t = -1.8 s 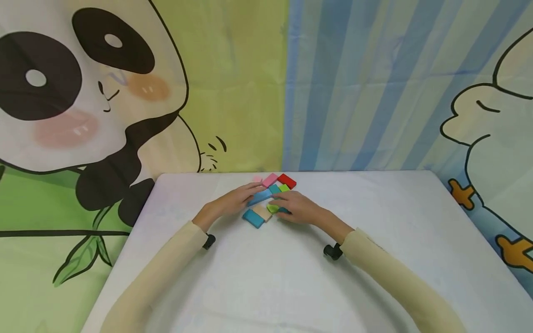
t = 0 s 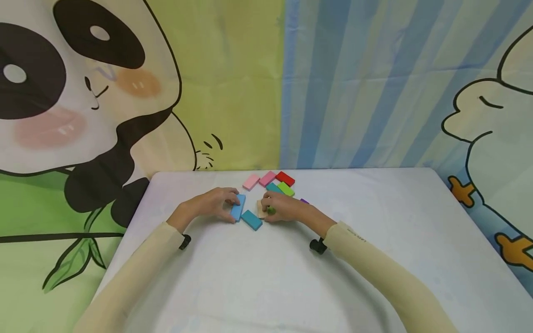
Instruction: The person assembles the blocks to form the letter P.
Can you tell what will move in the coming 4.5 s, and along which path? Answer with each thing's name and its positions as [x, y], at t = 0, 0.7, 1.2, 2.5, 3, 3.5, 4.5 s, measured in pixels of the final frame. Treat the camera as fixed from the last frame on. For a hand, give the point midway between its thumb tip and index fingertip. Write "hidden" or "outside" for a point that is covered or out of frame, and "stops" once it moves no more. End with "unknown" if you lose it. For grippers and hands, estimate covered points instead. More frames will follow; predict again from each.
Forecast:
long light blue block: [237, 208] [192, 246] [183, 262] stops
tan wooden block: [261, 209] [256, 201] [210, 215] [192, 234] stops
left hand: [235, 216] [187, 256] [178, 271] [178, 271] [179, 267] [178, 268] [185, 256]
right hand: [263, 218] [255, 209] [209, 221] [189, 242] [190, 243] [205, 230] [257, 233]

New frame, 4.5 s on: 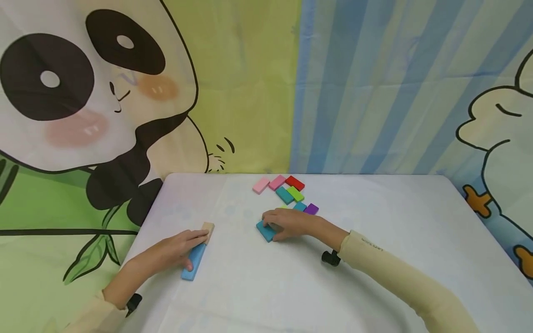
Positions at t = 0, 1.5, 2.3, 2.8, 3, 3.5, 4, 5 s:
teal block: [266, 231] [211, 214] stops
teal block: [284, 195] [284, 195] [284, 195] [284, 195] [284, 195] [284, 195] [284, 197] [220, 195]
left hand: [196, 256] [197, 253] [198, 254] [197, 250] [201, 242] stops
right hand: [266, 235] [205, 216] [208, 219] [213, 211] [220, 202] [283, 200] [284, 204] [214, 198]

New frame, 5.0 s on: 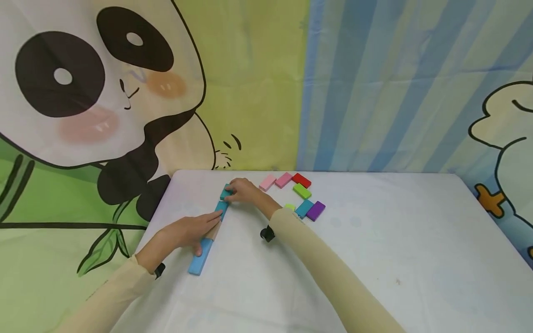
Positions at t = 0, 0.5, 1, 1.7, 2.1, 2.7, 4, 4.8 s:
light pink block: [267, 182] [267, 182] [267, 182] [267, 184] [257, 186] [230, 180] stops
darker pink block: [283, 179] [283, 179] [283, 179] [283, 179] [283, 179] [283, 179] [267, 178] [243, 180]
right hand: [221, 195] [220, 197] [222, 200] [268, 183] [252, 186] [227, 182] [266, 180] [243, 184]

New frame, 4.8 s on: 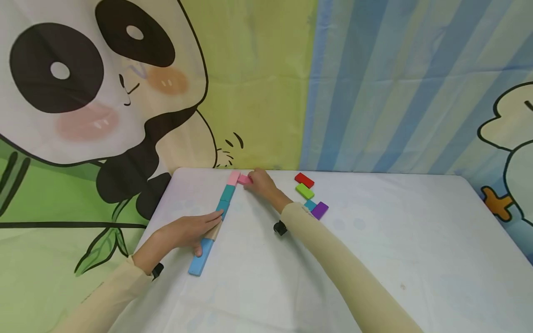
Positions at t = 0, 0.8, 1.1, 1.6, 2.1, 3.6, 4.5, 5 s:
red block: [304, 180] [305, 181] [306, 181] [281, 185] [261, 195] stops
lime green rectangular block: [305, 191] [305, 191] [305, 191] [305, 191] hidden hidden [266, 210] [266, 208]
purple block: [320, 210] [320, 210] [320, 210] [320, 210] [320, 210] [320, 210] [320, 210] [325, 220]
right hand: [245, 183] [302, 183] [304, 186] [278, 188] [257, 198] unknown

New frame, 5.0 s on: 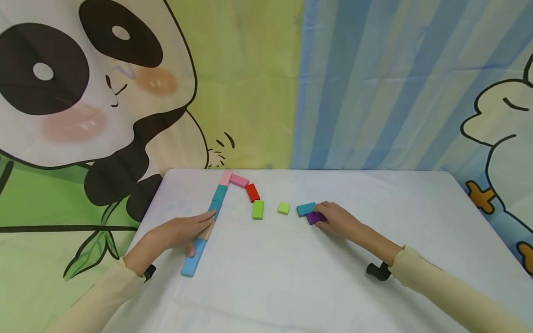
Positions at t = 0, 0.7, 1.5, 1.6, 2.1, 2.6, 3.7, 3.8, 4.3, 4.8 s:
purple block: [316, 217] [269, 233] [254, 225] stops
teal block: [306, 209] [306, 209] [306, 209] [295, 212] [246, 226] [231, 237] stops
small lime green square block: [284, 208] [284, 208] [284, 208] [284, 208] [284, 208] [284, 208] [232, 226] [219, 232] [214, 236] [216, 237]
right hand: [312, 219] [269, 231] [269, 218] [284, 214] [245, 230] [225, 242] [231, 228] [219, 235] [211, 241] [227, 225]

